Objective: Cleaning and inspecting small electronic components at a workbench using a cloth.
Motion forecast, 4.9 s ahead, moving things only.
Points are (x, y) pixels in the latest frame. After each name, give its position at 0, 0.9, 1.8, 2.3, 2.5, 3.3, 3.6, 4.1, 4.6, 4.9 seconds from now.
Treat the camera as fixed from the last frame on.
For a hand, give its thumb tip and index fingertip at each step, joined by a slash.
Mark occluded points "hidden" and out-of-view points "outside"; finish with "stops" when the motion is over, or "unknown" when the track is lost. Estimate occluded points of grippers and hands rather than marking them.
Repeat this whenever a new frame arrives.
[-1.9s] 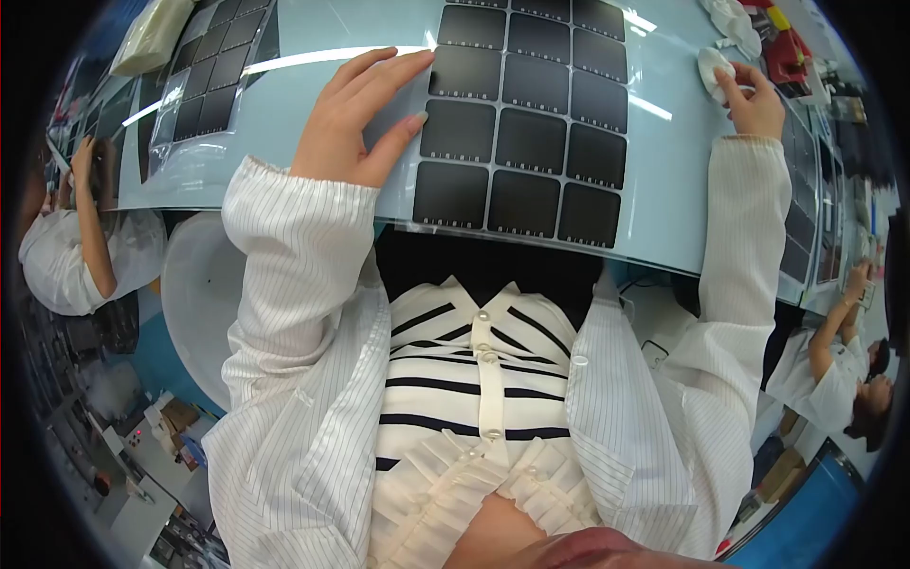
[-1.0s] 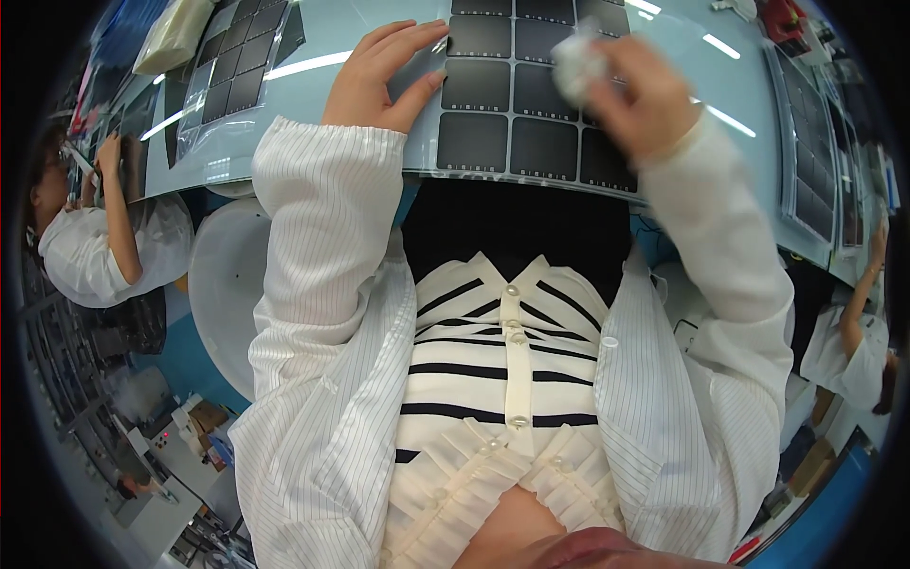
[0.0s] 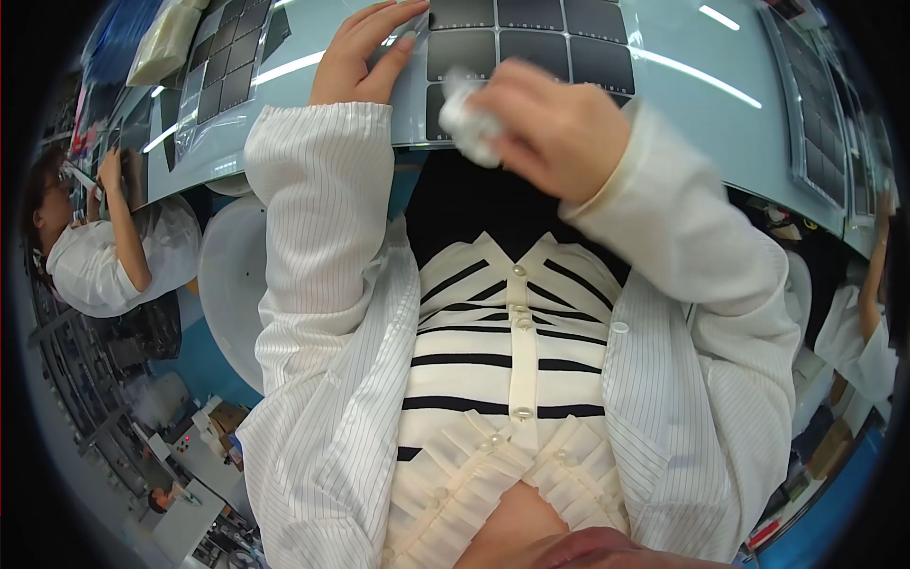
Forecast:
crumpled white cloth: (471, 122) outside outside outside outside (541, 115) (578, 91) (627, 93) (731, 67) (723, 58)
small dark square panel: (533, 51) (533, 51) (533, 51) (533, 51) (533, 51) (533, 51) (533, 51) (533, 51) (530, 68) (521, 66)
left hand: (412, 41)/(421, 1) outside (347, 65)/(378, 68) (342, 69)/(368, 73) (348, 64)/(372, 70) (338, 52)/(359, 58) (340, 44)/(358, 45) (444, 183)/(443, 133) (452, 165)/(462, 149) (453, 176)/(463, 156)
right hand: (497, 131)/(485, 99) outside outside (584, 11)/outside (589, 43)/(565, 13) (601, 170)/(565, 137) (617, 154)/(590, 116) (645, 119)/(638, 79) (738, 72)/(747, 48) (734, 129)/(720, 121)

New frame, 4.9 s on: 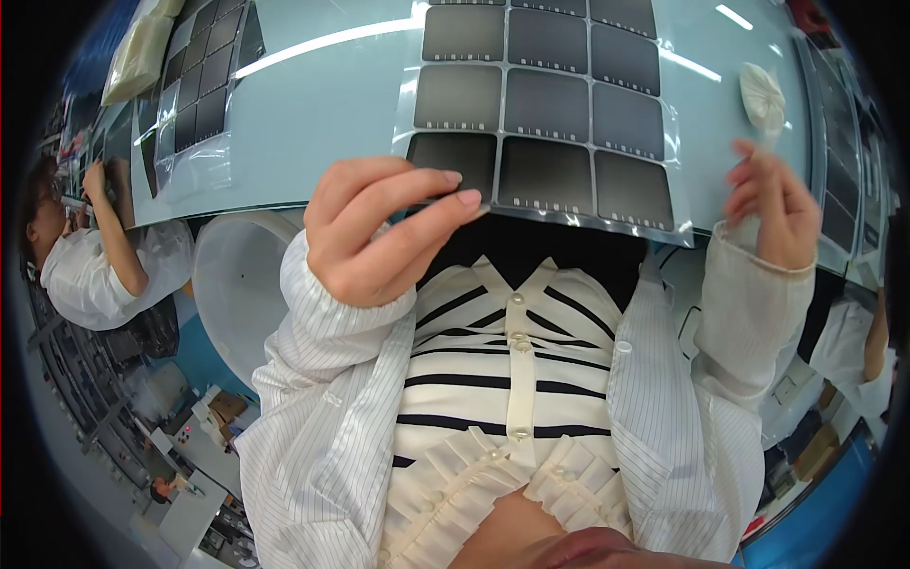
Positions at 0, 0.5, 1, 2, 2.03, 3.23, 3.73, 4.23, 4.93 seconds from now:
clear sheet of dark panels: (547, 43) (551, 42) (537, 38) (513, 55) (513, 55) (521, 30) (547, 18) (559, 18) (559, 18)
small dark square panel: (547, 105) (568, 128) (572, 133) (518, 156) (518, 155) (322, 33) (317, 284) hidden hidden
left hand: (457, 205)/(469, 191) (461, 262)/(475, 248) (456, 266)/(469, 253) (527, 204)/(536, 89) (526, 203)/(537, 89) (248, 39)/(259, 48) (292, 264)/(290, 280) (228, 170)/(235, 174) (138, 190)/(132, 192)
right hand: (761, 164)/(743, 148) (656, 207)/(656, 128) (682, 198)/(661, 127) (583, 227)/(566, 158) (581, 228)/(563, 159) (609, 158)/(593, 98) (629, 142)/(670, 60) (697, 169)/(726, 107) (684, 154)/(688, 119)

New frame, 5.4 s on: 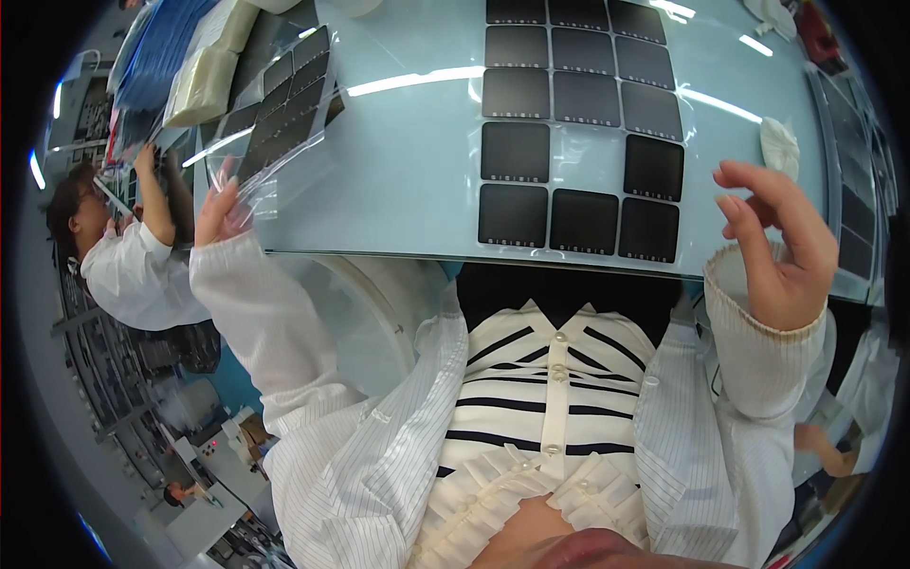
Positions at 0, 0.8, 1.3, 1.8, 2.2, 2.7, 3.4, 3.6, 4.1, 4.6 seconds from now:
crumpled white cloth: (779, 148) (779, 148) (779, 148) (779, 148) (779, 148) (779, 148) (779, 148) (779, 148) (778, 141) (658, 172)
partly filled clear sheet of dark panels: (284, 121) (316, 133) (290, 116) (297, 108) (297, 125) stops
small dark square panel: (253, 161) (348, 175) (325, 103) (621, 111) (591, 155) (589, 150) (586, 150) stops
left hand: (233, 191)/(236, 163) (360, 224)/(301, 189) (328, 213)/(277, 192) (256, 187)/(216, 153) (265, 184)/(208, 166) (245, 203)/(238, 187) (405, 156)/(424, 128) (455, 150)/(481, 118) (460, 152)/(478, 100) (461, 148)/(473, 97)
right hand: (734, 204)/(732, 170) (367, 197)/(363, 142) (353, 46)/(361, 47) (658, 125)/(659, 113) (604, 183)/(604, 170) (593, 177)/(593, 164) (613, 176)/(603, 158) (675, 147)/(671, 118) (779, 137)/(789, 123) (665, 178)/(665, 149)

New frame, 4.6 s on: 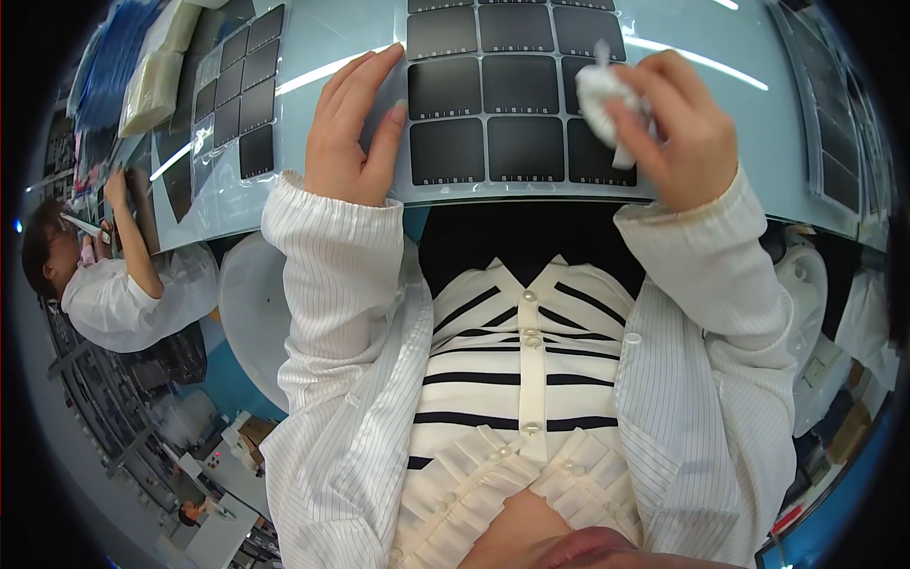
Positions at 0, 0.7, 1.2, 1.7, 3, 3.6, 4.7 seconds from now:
crumpled white cloth: (609, 104) (555, 31) (462, 82) (485, 121) (727, 17) stops
clear sheet of dark panels: (516, 28) (516, 28) (516, 28) (516, 28) (516, 28) (522, 30) (530, 55)
small dark square panel: (520, 84) (520, 84) (520, 84) (520, 84) (520, 84) (528, 88) (548, 113)
left hand: (394, 108)/(400, 54) (394, 107)/(399, 53) (379, 99)/(394, 53) (376, 98)/(390, 57) (374, 128)/(383, 60) (381, 127)/(400, 62) (381, 132)/(400, 95)
right hand: (617, 109)/(612, 79) (551, 48)/(554, 21) (497, 94)/(485, 62) (524, 77)/(513, 51) (702, 205)/(670, 157) (703, 178)/(688, 128) (633, 203)/(671, 127)

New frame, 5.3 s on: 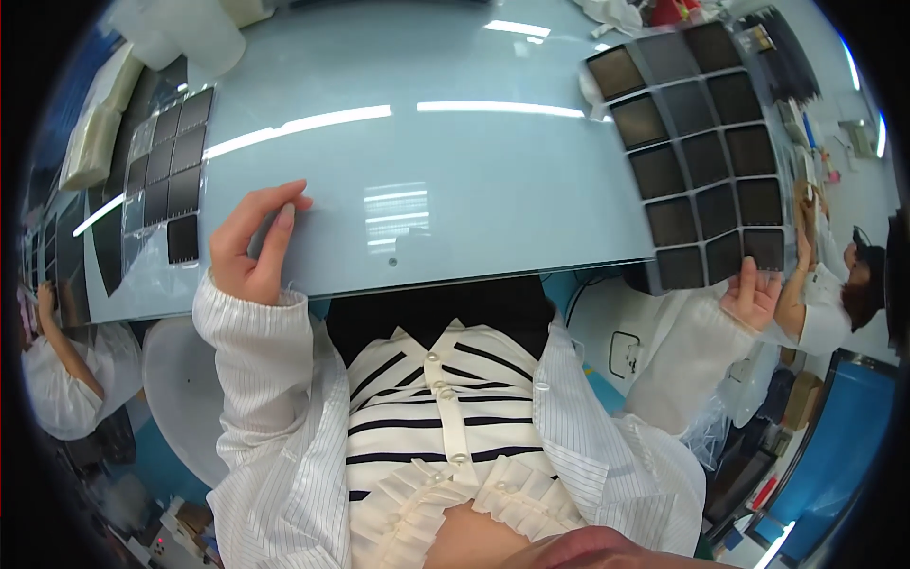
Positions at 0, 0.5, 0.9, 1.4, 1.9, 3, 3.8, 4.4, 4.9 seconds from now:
clear sheet of dark panels: (704, 159) (716, 149) (705, 147) (700, 131) stops
small dark square panel: (717, 209) (726, 183) (716, 179) hidden hidden hidden hidden hidden hidden
clear sheet of dark panels: hidden hidden hidden hidden hidden (401, 172) (379, 232) (396, 253) (440, 258)
small dark square panel: hidden hidden hidden hidden hidden (246, 102) (248, 134) (259, 150) (338, 158)
left hand: (282, 216)/(297, 191) (278, 215)/(293, 193) (278, 214)/(293, 192) (285, 211)/(300, 191) (300, 215)/(316, 193) (227, 157)/(288, 109) (251, 203)/(260, 149) (256, 205)/(274, 144) (300, 210)/(329, 191)
right hand: (744, 257)/(764, 251) (744, 226)/(751, 224) (745, 219)/(751, 228) (754, 57)/(768, 40) unknown

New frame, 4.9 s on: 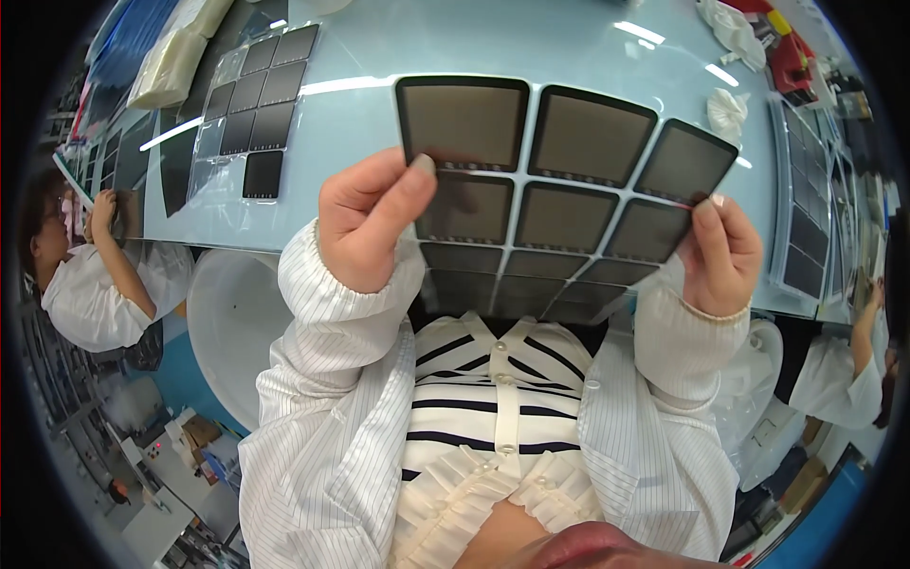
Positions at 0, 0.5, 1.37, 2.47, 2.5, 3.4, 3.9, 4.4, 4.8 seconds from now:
clear sheet of dark panels: (547, 256) (592, 275) (614, 288) (577, 281) (577, 281) (546, 286) (540, 281) (508, 281) (487, 285)
small dark square panel: (462, 124) (522, 151) (549, 164) (499, 188) (506, 187) (413, 190) (194, 166) (295, 167) (261, 196)
left hand: (411, 169)/(446, 157) (465, 236)/(449, 217) (495, 233)/(463, 231) (442, 130)/(468, 154) (462, 121)/(478, 165) (440, 308)/(463, 75) (216, 112)/(233, 51) (347, 154)/(349, 102) (311, 182)/(292, 122)
right hand: (700, 208)/(686, 199) (727, 235)/(714, 248) (743, 246)/(734, 237) (715, 218)/(714, 198) (715, 218)/(713, 198) (693, 229)/(688, 213) (689, 237)/(682, 229) (669, 247)/(657, 249) (640, 272)/(638, 279)

